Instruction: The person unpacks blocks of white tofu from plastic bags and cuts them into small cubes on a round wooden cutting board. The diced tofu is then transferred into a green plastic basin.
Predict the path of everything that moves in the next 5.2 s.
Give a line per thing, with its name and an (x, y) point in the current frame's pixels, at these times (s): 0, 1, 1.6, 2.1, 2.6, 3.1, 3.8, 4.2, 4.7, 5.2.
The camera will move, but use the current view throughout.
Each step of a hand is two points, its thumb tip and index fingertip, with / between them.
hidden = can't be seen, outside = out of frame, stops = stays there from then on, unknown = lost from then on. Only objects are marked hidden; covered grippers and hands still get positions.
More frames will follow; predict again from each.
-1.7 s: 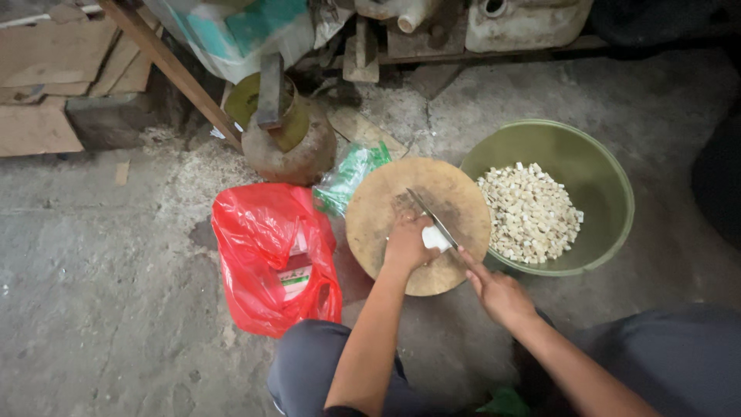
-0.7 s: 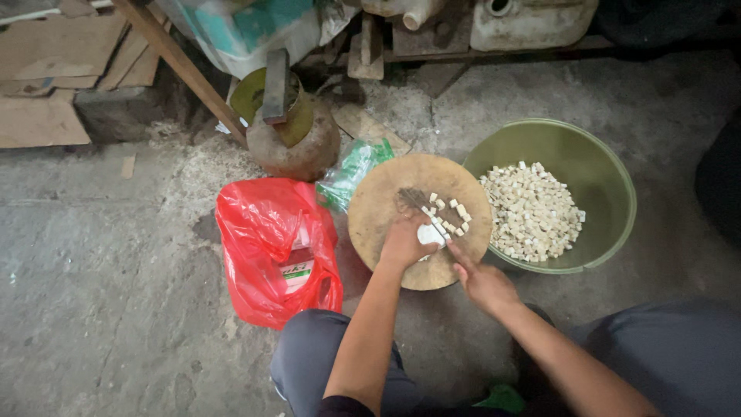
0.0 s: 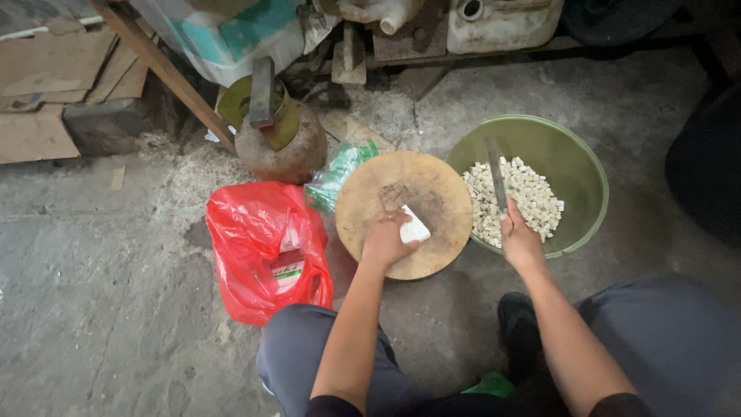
large kitchen knife with wooden handle: (500, 191) (421, 222) (431, 210) (417, 226) (468, 204) (473, 211) (415, 224) stops
right hand: (503, 217)/(509, 196) (437, 259)/(433, 232) (445, 239)/(443, 216) (433, 262)/(430, 235) (479, 222)/(479, 200) (475, 240)/(477, 219) (438, 269)/(434, 240) (436, 255)/(431, 231) (435, 264)/(431, 238) (428, 261)/(424, 238)

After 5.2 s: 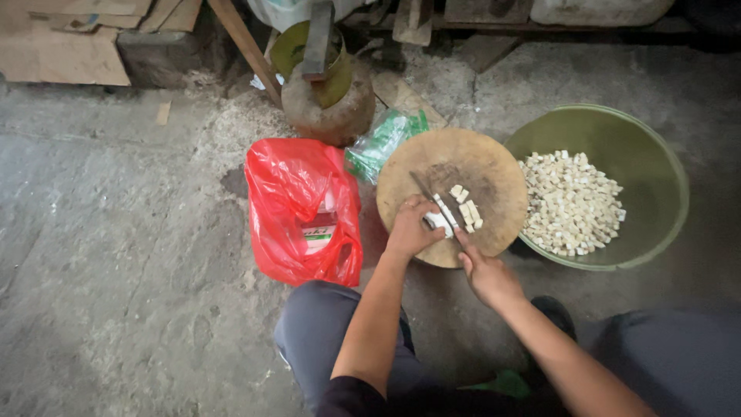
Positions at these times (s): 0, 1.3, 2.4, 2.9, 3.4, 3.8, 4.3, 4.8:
large kitchen knife with wooden handle: (447, 217) (439, 219) outside outside (661, 174) (590, 177) (596, 179) (592, 156)
small white tofu piece: (438, 222) (436, 219) (472, 212) hidden hidden hidden hidden hidden
left hand: (441, 233)/(435, 214) (435, 231)/(428, 217) (496, 239)/(477, 183) (612, 144)/(583, 114) (349, 152)/(343, 142) (300, 244)/(301, 236) (321, 210)/(319, 209) (322, 206)/(315, 202)
right hand: (459, 259)/(457, 233) (454, 257)/(452, 231) outside outside (661, 232)/(678, 197) (602, 226)/(624, 192) (592, 221)/(600, 228) (587, 209)/(598, 196)

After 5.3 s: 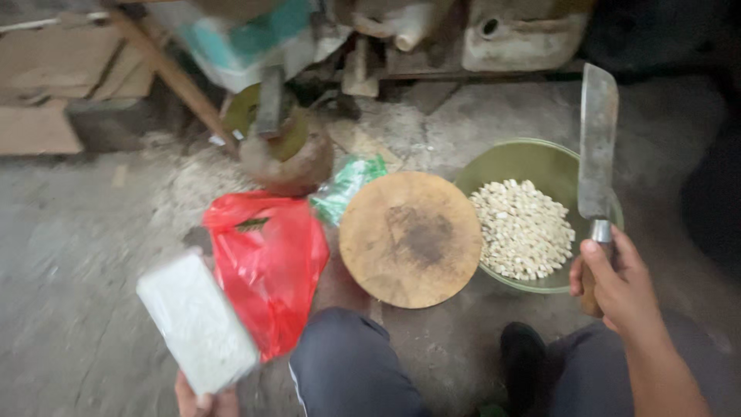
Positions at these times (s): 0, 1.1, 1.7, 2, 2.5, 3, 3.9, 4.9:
large kitchen knife with wooden handle: (596, 185) (521, 220) (515, 225) (507, 221) (483, 221) (458, 265) (464, 269) (450, 274)
long white tofu block: (197, 324) (440, 284) (446, 295) (453, 303) (454, 297) (431, 296) (437, 291) (427, 291)
clear plastic tofu wrapper with green print: (197, 324) (440, 284) (446, 295) (453, 303) (454, 297) (433, 293) (438, 289) (428, 290)
left hand: (207, 384)/(188, 349) (438, 281)/(434, 253) (448, 297)/(446, 265) (461, 303)/(458, 270) (456, 281)/(457, 264) (433, 269)/(437, 255) (439, 264)/(444, 254) (438, 267)/(437, 259)
right hand: (585, 242)/(587, 223) (524, 262)/(518, 277) (501, 280)/(513, 262) (480, 293)/(512, 260) (476, 279)/(503, 267) (459, 305)/(484, 298) (463, 302)/(484, 303) (463, 303)/(482, 314)

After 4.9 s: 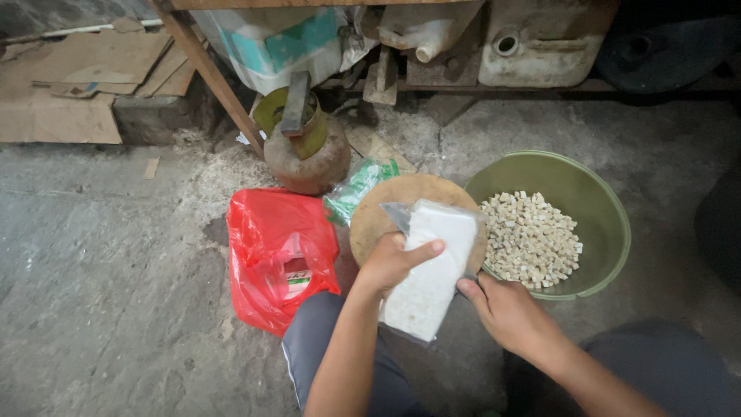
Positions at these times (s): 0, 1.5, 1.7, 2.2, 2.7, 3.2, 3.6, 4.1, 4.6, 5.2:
large kitchen knife with wooden handle: (452, 255) (486, 236) (477, 250) (451, 263) (422, 326) (462, 231) (442, 234) stops
long white tofu block: (430, 271) (475, 196) (470, 194) (464, 213) (378, 203) (333, 215) (393, 226) (386, 222) (385, 222) (435, 249)
clear plastic tofu wrapper with green print: (431, 270) (478, 193) (473, 191) (464, 213) (378, 203) (333, 215) (389, 224) (462, 277) (441, 249) (554, 181)
left hand: (441, 248)/(441, 244) (458, 214)/(457, 201) (450, 211)/(451, 198) (413, 223)/(453, 210) (352, 189)/(385, 188) (317, 211)/(341, 195) (387, 225)/(378, 207) (379, 216)/(369, 201) (363, 218)/(373, 202) (435, 232)/(442, 232)
right hand: (463, 283)/(481, 298) (469, 242)/(475, 264) (457, 260)/(467, 277) (453, 269)/(461, 287) (445, 319)/(454, 349) (476, 252)/(476, 230) (438, 183)/(432, 188) (463, 260)/(447, 251) (455, 236)/(451, 242) (618, 178)/(612, 186)

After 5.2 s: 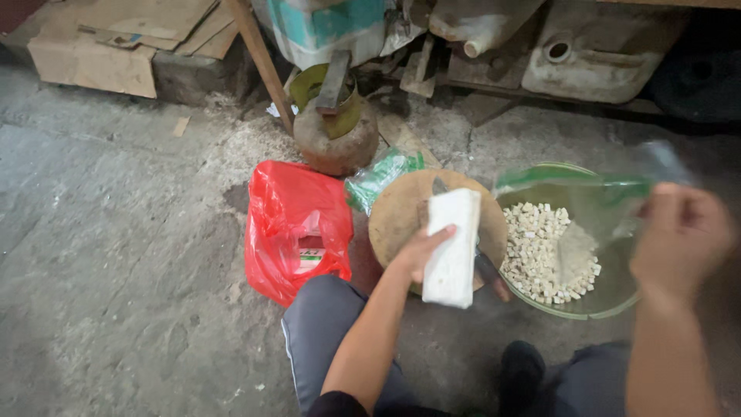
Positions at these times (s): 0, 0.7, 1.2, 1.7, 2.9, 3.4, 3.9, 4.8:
large kitchen knife with wooden handle: (477, 253) (477, 253) (472, 218) (485, 245) (476, 244) (467, 245) (464, 239) (502, 270)
long white tofu block: (452, 247) (438, 233) (438, 233) (434, 234) (443, 238) stops
clear plastic tofu wrapper with green print: (591, 191) (499, 200) (390, 171) stops
left hand: (453, 230)/(459, 231) (497, 230)/(508, 205) (391, 157)/(344, 139) (423, 218)/(406, 234) (449, 268)/(426, 200) (448, 269)/(433, 196) (448, 267)/(433, 192) (450, 272)/(428, 200)
right hand: (655, 198)/(649, 205) (524, 237)/(533, 213) (490, 281)/(483, 243) (492, 285)/(503, 265) (475, 277)/(488, 267) (468, 280)/(483, 270) (468, 271)/(484, 273) (512, 323)/(526, 317)

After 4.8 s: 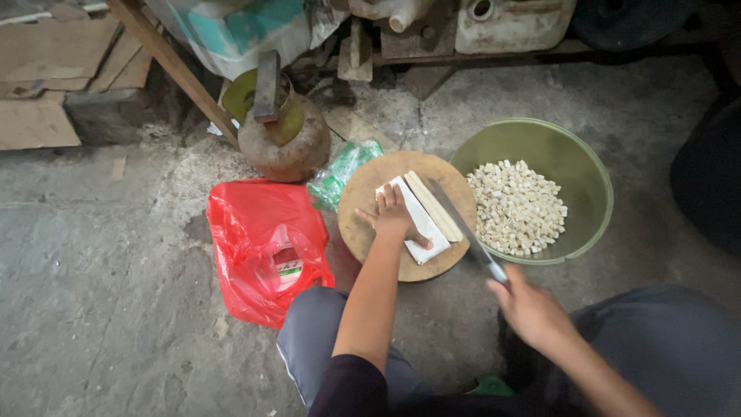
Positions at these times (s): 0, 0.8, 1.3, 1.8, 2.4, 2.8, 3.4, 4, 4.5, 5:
large kitchen knife with wooden handle: (474, 240) (420, 216) (500, 319) (434, 232) (422, 229) (504, 329) (425, 236) (445, 267) (454, 252) (425, 234)
right hand: (494, 286)/(507, 276) (432, 240)/(444, 238) (517, 351)/(529, 346) (439, 260)/(456, 247) (432, 252)/(444, 248) (525, 366)/(539, 363) (433, 263)/(446, 258) (466, 304)/(477, 295) (470, 292)/(485, 292) (432, 260)/(446, 252)

